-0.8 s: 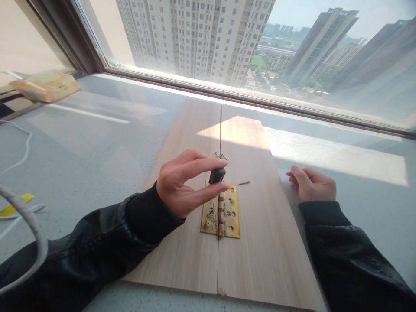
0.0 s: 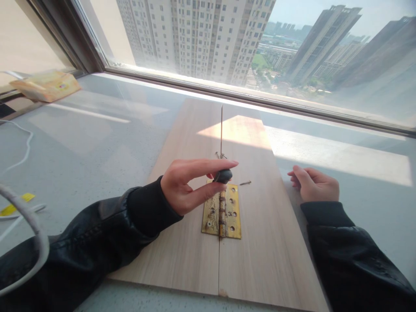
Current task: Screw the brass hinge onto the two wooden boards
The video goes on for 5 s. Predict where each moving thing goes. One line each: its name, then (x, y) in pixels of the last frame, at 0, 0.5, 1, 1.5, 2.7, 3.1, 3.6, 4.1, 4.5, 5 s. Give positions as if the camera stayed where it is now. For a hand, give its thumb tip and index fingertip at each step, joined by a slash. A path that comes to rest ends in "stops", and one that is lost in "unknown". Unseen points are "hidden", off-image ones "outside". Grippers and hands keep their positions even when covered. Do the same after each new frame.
left hand: (221, 188)/(240, 166) (228, 183)/(236, 167) (222, 185)/(237, 172) (237, 190)/(234, 166) (221, 185)/(226, 162) (215, 184)/(232, 166) (225, 183)/(231, 162) (220, 190)/(235, 168) (231, 190)/(232, 176) (225, 187)/(231, 170)

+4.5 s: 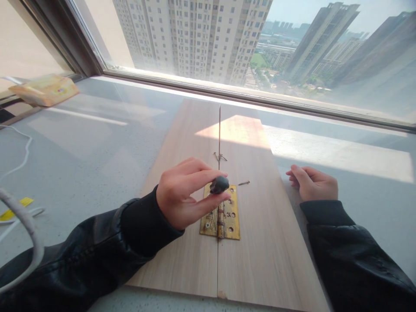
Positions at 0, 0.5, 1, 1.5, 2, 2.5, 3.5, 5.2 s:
stubby black-handled screwdriver: (219, 185) (215, 180) (214, 184) (221, 188) (211, 178) (199, 173) (183, 162) (176, 178)
small metal screw: (244, 183) (244, 183) (244, 183) (244, 183) (244, 183) (242, 183) (254, 172) hidden
left hand: (228, 192)/(229, 177) (222, 189)/(228, 172) (224, 199)/(230, 175) (218, 194)/(243, 168) (218, 187)/(232, 163) (206, 183)/(216, 155) (189, 154)/(189, 147) (185, 176)/(188, 174)
right hand: (292, 166)/(288, 172) (291, 166)/(288, 172) (292, 166)/(288, 172) (292, 167)/(288, 173) (292, 166)/(288, 174) (249, 187)/(243, 180) (262, 174)/(260, 177) unknown

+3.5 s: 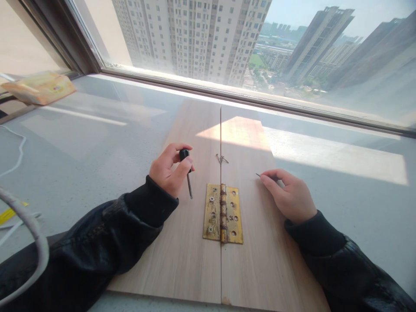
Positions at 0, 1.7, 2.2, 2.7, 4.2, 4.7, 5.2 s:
stubby black-handled screwdriver: (186, 165) (178, 181) (180, 184) (179, 181) (178, 183) (179, 184) (178, 187)
small metal screw: (259, 175) hidden hidden hidden (235, 190) stops
left hand: (193, 156)/(192, 149) (188, 178)/(191, 176) (189, 181)/(192, 182) (188, 178)/(189, 181) (191, 177)/(187, 183) (193, 177)/(187, 184) (181, 175)/(186, 177)

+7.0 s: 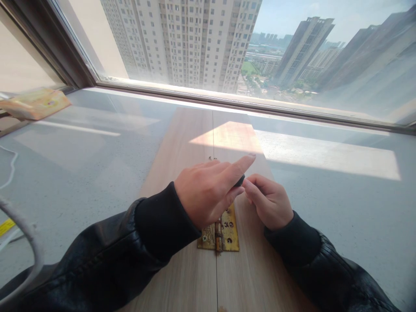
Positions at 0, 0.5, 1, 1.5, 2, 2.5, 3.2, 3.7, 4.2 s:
left hand: (240, 187)/(252, 158) (243, 187)/(250, 169) (240, 187)/(235, 156) (241, 196)/(233, 181) (242, 191)/(240, 183) (251, 198)/(239, 187) (250, 194)/(243, 188) (254, 199)/(244, 185) (249, 194)/(246, 186)
right hand: (242, 180)/(244, 195) (242, 180)/(247, 197) (248, 177)/(233, 162) (231, 190)/(238, 186) (239, 179)/(230, 171) (234, 187)/(255, 187) (243, 188)/(235, 179) (235, 192)/(258, 187) (245, 181)/(232, 173)

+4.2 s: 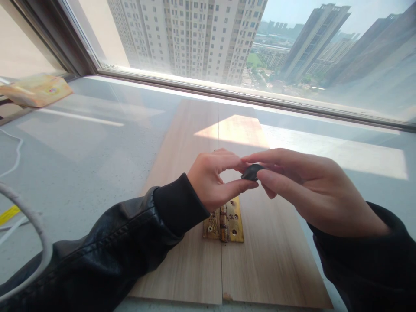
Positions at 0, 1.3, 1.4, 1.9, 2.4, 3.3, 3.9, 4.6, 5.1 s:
stubby black-handled screwdriver: (252, 173) (258, 178) (256, 181) (252, 178) (254, 181) (257, 188) (256, 174) (253, 182) (260, 180)
left hand: (261, 186)/(257, 178) (265, 194)/(263, 180) (268, 197)/(260, 180) (261, 193)/(261, 188) (261, 196)/(258, 180) (260, 201)/(267, 196) (261, 185)/(250, 179) (260, 201)/(257, 183) (262, 191)/(255, 190)
right hand: (258, 173)/(244, 164) (256, 187)/(257, 178) (254, 188)/(263, 182) (249, 186)/(247, 176) (251, 188)/(257, 180) (261, 196)/(248, 185) (246, 173)/(268, 177) (250, 187)/(256, 182) (250, 178)/(275, 186)

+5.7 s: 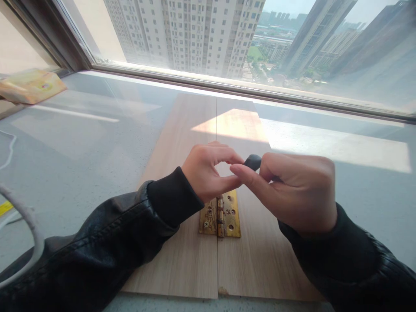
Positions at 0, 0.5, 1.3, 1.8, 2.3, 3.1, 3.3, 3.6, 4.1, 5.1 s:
stubby black-handled screwdriver: (252, 163) (256, 178) (249, 172) (249, 173) (250, 168) (255, 175) (258, 173) (256, 169) (255, 172) (251, 165)
left hand: (251, 178)/(247, 175) (249, 188)/(257, 185) (255, 186)/(249, 180) (252, 187)/(249, 176) (252, 180)/(242, 179) (255, 190)/(259, 187) (257, 193)/(260, 187) (256, 180)/(246, 178) (258, 187)/(255, 181) (250, 175)/(236, 178)
right hand: (239, 168)/(276, 191) (255, 186)/(247, 176) (242, 179)/(247, 168) (242, 182)/(251, 173) (243, 175)/(251, 168) (247, 185)/(269, 177) (246, 179)/(280, 179) (241, 174)/(268, 173) (248, 183)/(255, 172) (238, 163)/(260, 169)

